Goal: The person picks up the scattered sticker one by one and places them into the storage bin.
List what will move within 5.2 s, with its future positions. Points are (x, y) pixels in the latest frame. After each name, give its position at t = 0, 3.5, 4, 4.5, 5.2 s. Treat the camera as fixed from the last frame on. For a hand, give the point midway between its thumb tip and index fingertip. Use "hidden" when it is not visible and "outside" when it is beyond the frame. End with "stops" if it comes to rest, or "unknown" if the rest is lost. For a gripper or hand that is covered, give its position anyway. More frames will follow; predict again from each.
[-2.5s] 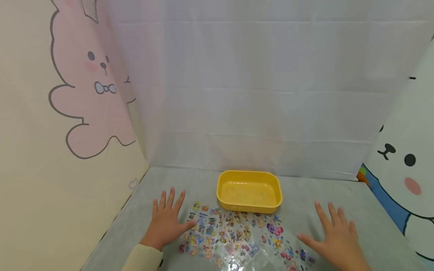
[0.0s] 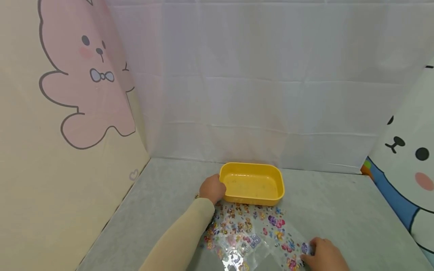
clear sticker sheet with colorful ponies: (290, 251) (294, 248) (306, 238) (317, 228) (305, 209)
right hand: (305, 256) (312, 246) unknown

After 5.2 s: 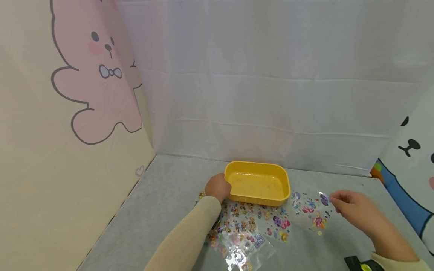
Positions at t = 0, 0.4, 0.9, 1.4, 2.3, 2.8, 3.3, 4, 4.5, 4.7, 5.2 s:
clear sticker sheet with colorful ponies: (311, 211) (287, 198) (268, 187) (255, 184) (255, 187) stops
right hand: (327, 198) (300, 186) (279, 174) (264, 175) (270, 179) (271, 181) (271, 182) (274, 196) (280, 204) (283, 206) (283, 211)

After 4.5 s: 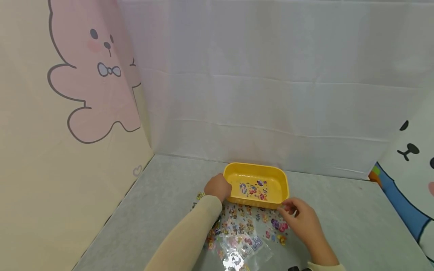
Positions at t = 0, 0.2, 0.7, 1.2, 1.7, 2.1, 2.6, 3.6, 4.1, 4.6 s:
clear sticker sheet with pink and purple ponies: (273, 224) (273, 224) (273, 224) (273, 224) (273, 225) (274, 226) (279, 228) (283, 233) (280, 231) (277, 227)
right hand: (279, 206) (282, 209) (282, 214) (280, 217) (284, 218) (284, 219) (290, 220) (292, 220) (290, 218) (287, 216)

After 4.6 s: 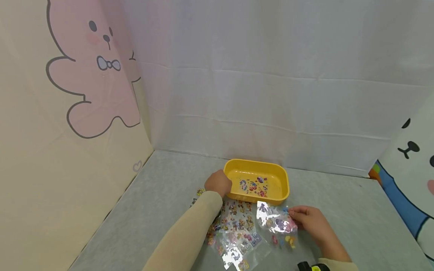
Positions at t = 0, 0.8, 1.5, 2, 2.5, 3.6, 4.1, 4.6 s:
clear sticker sheet with pink and purple ponies: (277, 224) (267, 218) (261, 195) (256, 186) (249, 189) (254, 186) stops
right hand: (287, 212) (277, 202) (271, 182) (262, 174) (255, 178) (262, 179) (268, 179) (265, 182)

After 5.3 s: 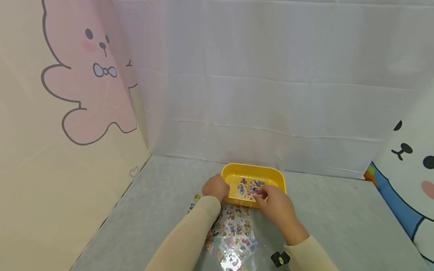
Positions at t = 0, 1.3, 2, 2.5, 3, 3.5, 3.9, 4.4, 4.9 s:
right hand: (256, 197) (253, 243) (255, 255) (259, 258) (260, 257) (259, 257) (258, 252) (261, 250) unknown

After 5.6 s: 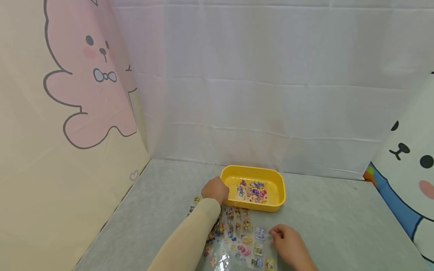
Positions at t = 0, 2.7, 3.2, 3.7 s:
glossy sticker sheet with square pictures: (250, 248) (262, 186) (253, 189) (252, 191)
right hand: (270, 235) (276, 174) (263, 180) (265, 185)

